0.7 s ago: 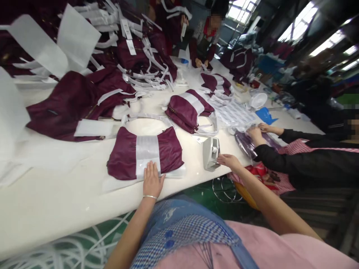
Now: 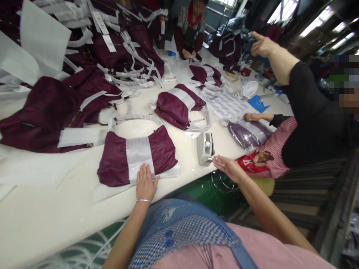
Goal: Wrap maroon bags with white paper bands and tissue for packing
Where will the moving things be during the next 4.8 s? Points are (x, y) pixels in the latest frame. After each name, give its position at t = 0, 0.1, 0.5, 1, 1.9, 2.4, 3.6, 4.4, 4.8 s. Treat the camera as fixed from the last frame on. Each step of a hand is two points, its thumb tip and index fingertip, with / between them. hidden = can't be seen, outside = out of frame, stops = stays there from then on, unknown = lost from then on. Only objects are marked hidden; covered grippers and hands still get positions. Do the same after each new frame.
left hand: (158, 176)/(149, 165) (158, 175)/(149, 165) (158, 175)/(149, 165) (139, 172)/(143, 163) (137, 174)/(132, 161) (137, 173)/(133, 161) (138, 172)/(134, 160) (137, 173)/(133, 161) (144, 174)/(143, 164)
right hand: (217, 157)/(215, 157) (215, 163)/(214, 163) (210, 163)/(210, 165) (190, 171)/(189, 170) (146, 167)/(145, 165) unknown

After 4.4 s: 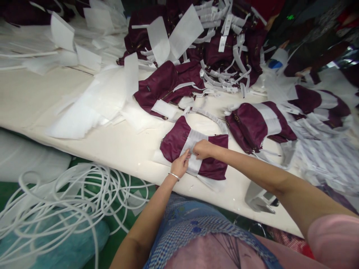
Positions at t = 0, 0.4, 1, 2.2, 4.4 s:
maroon bag with gold zipper and hang tag: (156, 90) (156, 90) (156, 90) (156, 90) (166, 46)
small white tissue sheet: (165, 109) (165, 109) (165, 109) (165, 109) (212, 75)
left hand: (187, 160)/(190, 149) (192, 165)/(195, 157) (192, 161)/(198, 155) (174, 135)/(170, 133) (142, 33)/(141, 45)
right hand: (198, 158)/(198, 155) (197, 156)/(199, 149) (198, 154)/(196, 145) (225, 149)/(221, 149) (217, 103)/(224, 99)

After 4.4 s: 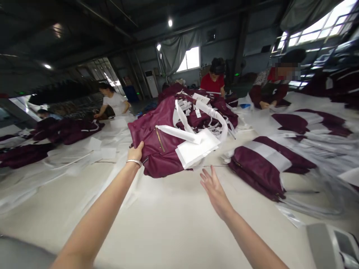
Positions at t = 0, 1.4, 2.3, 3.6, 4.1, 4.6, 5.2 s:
maroon bag with gold zipper and hang tag: (160, 142) (202, 235) (208, 251) (208, 239) (204, 235) (203, 249) (203, 248)
small white tissue sheet: (195, 151) (184, 199) (184, 199) (184, 199) (184, 199) (184, 199) (201, 199)
left hand: (144, 145)/(144, 149) (187, 221)/(189, 216) outside (176, 186)/(179, 189) (167, 224)/(167, 222) (182, 204)/(183, 200) (181, 203)/(181, 193)
right hand: (205, 179)/(212, 166) (212, 223)/(211, 214) outside/(207, 260) (189, 180)/(189, 186) (190, 182)/(189, 189) (194, 192)/(193, 195) (211, 193)/(216, 189)

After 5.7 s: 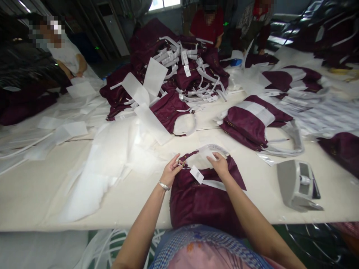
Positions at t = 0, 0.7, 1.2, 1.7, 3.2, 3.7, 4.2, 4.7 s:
maroon bag with gold zipper and hang tag: (206, 198) (207, 202) (210, 206) (213, 208) (222, 206) (228, 209) (227, 203) (223, 202)
small white tissue sheet: (202, 158) (212, 165) (213, 166) (209, 168) (218, 164) (217, 163) (215, 166) (208, 164)
left hand: (183, 166)/(179, 154) (188, 169)/(184, 155) (197, 172)/(193, 156) (196, 175)/(192, 158) (206, 170)/(198, 154) (205, 166)/(193, 154) (204, 163)/(201, 164) (206, 169)/(201, 165)
right hand: (207, 157)/(209, 156) (216, 175)/(216, 169) (205, 165)/(200, 157) (206, 170)/(200, 170) (208, 166)/(204, 157) (217, 169)/(214, 161) (209, 170)/(208, 163) (208, 169)/(208, 162)

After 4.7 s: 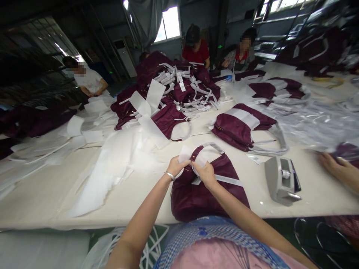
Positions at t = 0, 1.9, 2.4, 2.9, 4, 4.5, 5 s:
maroon bag with gold zipper and hang tag: (208, 191) (209, 179) (219, 154) (221, 161) (211, 180) stops
left hand: (191, 162)/(189, 160) (194, 171)/(193, 158) (191, 162)/(186, 157) stops

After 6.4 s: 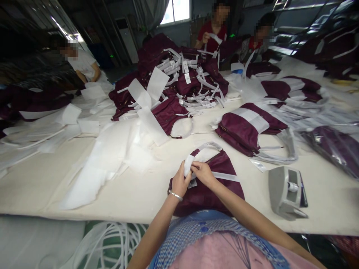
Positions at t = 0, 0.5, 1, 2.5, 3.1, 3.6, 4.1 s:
maroon bag with gold zipper and hang tag: (209, 184) (211, 183) (213, 182) (203, 172) (182, 120) (197, 137) (205, 179)
small white tissue sheet: hidden hidden hidden hidden hidden (241, 129) (211, 143)
right hand: (191, 166)/(188, 169) (199, 118)/(195, 115) unknown

